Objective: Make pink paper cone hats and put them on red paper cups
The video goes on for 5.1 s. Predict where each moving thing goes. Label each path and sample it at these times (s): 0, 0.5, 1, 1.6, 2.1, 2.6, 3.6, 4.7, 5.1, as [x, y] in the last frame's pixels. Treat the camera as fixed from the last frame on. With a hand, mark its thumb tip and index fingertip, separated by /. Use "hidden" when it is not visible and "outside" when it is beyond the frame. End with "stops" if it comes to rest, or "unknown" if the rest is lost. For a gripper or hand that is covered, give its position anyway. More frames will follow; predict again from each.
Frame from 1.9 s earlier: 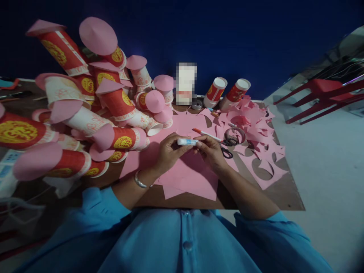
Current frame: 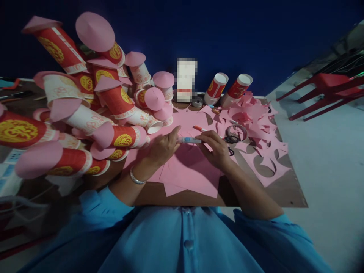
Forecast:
white and blue glue stick: [191, 140] [191, 141] [210, 125] stops
pink paper circle for a cone hat: [185, 155] [185, 155] [183, 151] [181, 151] [188, 139] [189, 140] [189, 144] [187, 148] [187, 154]
left hand: [180, 141]/[179, 127] [181, 141]/[183, 129] [180, 141]/[182, 138] [171, 163]/[176, 153] [181, 139]/[175, 137] [185, 134]/[180, 137] [186, 141]/[184, 143] [187, 141]/[183, 148] [191, 148]/[185, 153]
right hand: [200, 143]/[193, 139] [197, 142]/[194, 141] [218, 127]/[215, 125] [210, 129]/[208, 126] [205, 132]/[200, 132] [199, 139]/[200, 143] [194, 143]/[202, 150] [192, 145]/[196, 150] [190, 147]/[193, 150]

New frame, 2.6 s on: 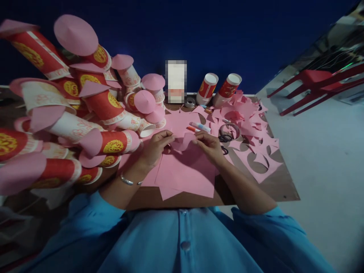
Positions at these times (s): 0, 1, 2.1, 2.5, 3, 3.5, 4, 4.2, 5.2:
pink paper circle for a cone hat: [183, 142] [182, 146] [180, 150] [181, 157] [185, 148] stops
left hand: [177, 137]/[173, 140] [179, 143]/[177, 145] [180, 143]/[177, 151] [184, 150]/[178, 156] [183, 146]/[182, 148] [178, 143]/[176, 143] [181, 147]/[183, 144] [183, 150]/[183, 148] [183, 148]/[184, 145]
right hand: [192, 141]/[193, 144] [187, 145]/[196, 151] [185, 147]/[190, 151] [183, 149]/[187, 152] [191, 140]/[194, 145] [192, 141]/[195, 146] [188, 151]/[188, 149] [186, 154]/[186, 153] [188, 149]/[190, 150]

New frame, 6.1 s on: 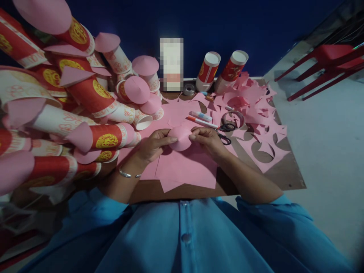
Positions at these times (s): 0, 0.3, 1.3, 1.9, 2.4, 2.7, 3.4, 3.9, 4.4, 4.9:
left hand: [179, 139]/[182, 136] [176, 136]/[182, 134] [181, 137]/[181, 137] [177, 132]/[175, 135] [176, 131]/[175, 134] [178, 133]/[177, 135] [181, 137]/[180, 139] [179, 135]/[178, 135] [177, 134]/[176, 134] [174, 133]/[171, 133]
right hand: [189, 136]/[192, 140] [195, 125]/[190, 135] [185, 142]/[184, 140] [187, 139]/[186, 138] [187, 140]/[186, 139] [188, 139]/[186, 138] [186, 142]/[185, 141] [189, 135]/[193, 139] [192, 130]/[197, 139] [194, 127]/[192, 135]

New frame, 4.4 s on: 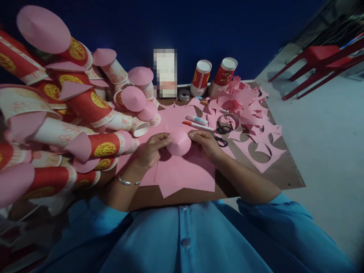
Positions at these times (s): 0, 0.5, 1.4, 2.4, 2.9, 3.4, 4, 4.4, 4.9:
pink paper circle for a cone hat: [179, 143] [177, 141] [167, 135] [167, 134] [165, 128] [162, 126] [159, 124] [163, 128] [163, 129]
black-handled scissors: [218, 135] [218, 135] hidden [224, 138] [229, 140] [185, 129] [185, 136] [183, 139] [183, 139]
left hand: [173, 139]/[173, 139] [170, 138]/[168, 138] [161, 131]/[157, 130] [160, 129]/[154, 127] [155, 126]/[150, 125] unknown
right hand: [188, 134]/[193, 143] [190, 131]/[188, 140] [195, 129]/[193, 130] [228, 134]/[221, 128] [238, 140]/[226, 134] [195, 138]/[184, 122] [189, 155]/[182, 138] [187, 156]/[177, 138] [186, 155]/[177, 139]

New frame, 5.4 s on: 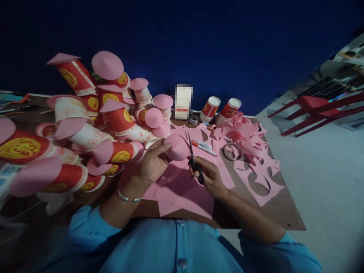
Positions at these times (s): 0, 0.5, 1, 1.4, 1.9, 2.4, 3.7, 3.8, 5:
pink paper circle for a cone hat: [177, 147] [176, 147] [178, 151] [178, 154] [179, 157] [179, 158] [177, 158] [177, 158] [179, 164]
black-handled scissors: [193, 161] [194, 162] [197, 168] [198, 172] [200, 176] [200, 178] [200, 181] stops
left hand: [172, 144]/[169, 142] [171, 144]/[170, 142] [172, 148]/[170, 146] [172, 152]/[170, 148] [174, 154]/[170, 150] [174, 154]/[171, 149] [175, 152]/[169, 151] [175, 152]/[168, 152] [180, 158]/[172, 157]
right hand: [193, 173]/[186, 158] [194, 174]/[186, 161] [195, 180]/[189, 172] [198, 186]/[189, 171] [201, 189]/[190, 175] [201, 192]/[190, 178] [200, 194]/[191, 181] stops

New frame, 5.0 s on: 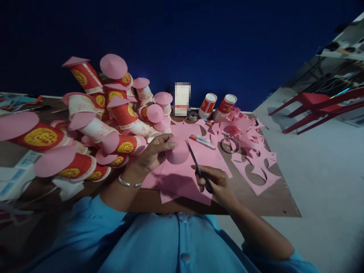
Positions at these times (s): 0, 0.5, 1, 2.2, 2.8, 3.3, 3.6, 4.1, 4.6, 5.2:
left hand: [177, 145]/[171, 145] [177, 145]/[172, 145] [177, 144]/[171, 145] [181, 149]/[170, 149] [181, 150]/[170, 150] [179, 147]/[170, 148] [179, 147]/[170, 148] [179, 151]/[170, 149] stops

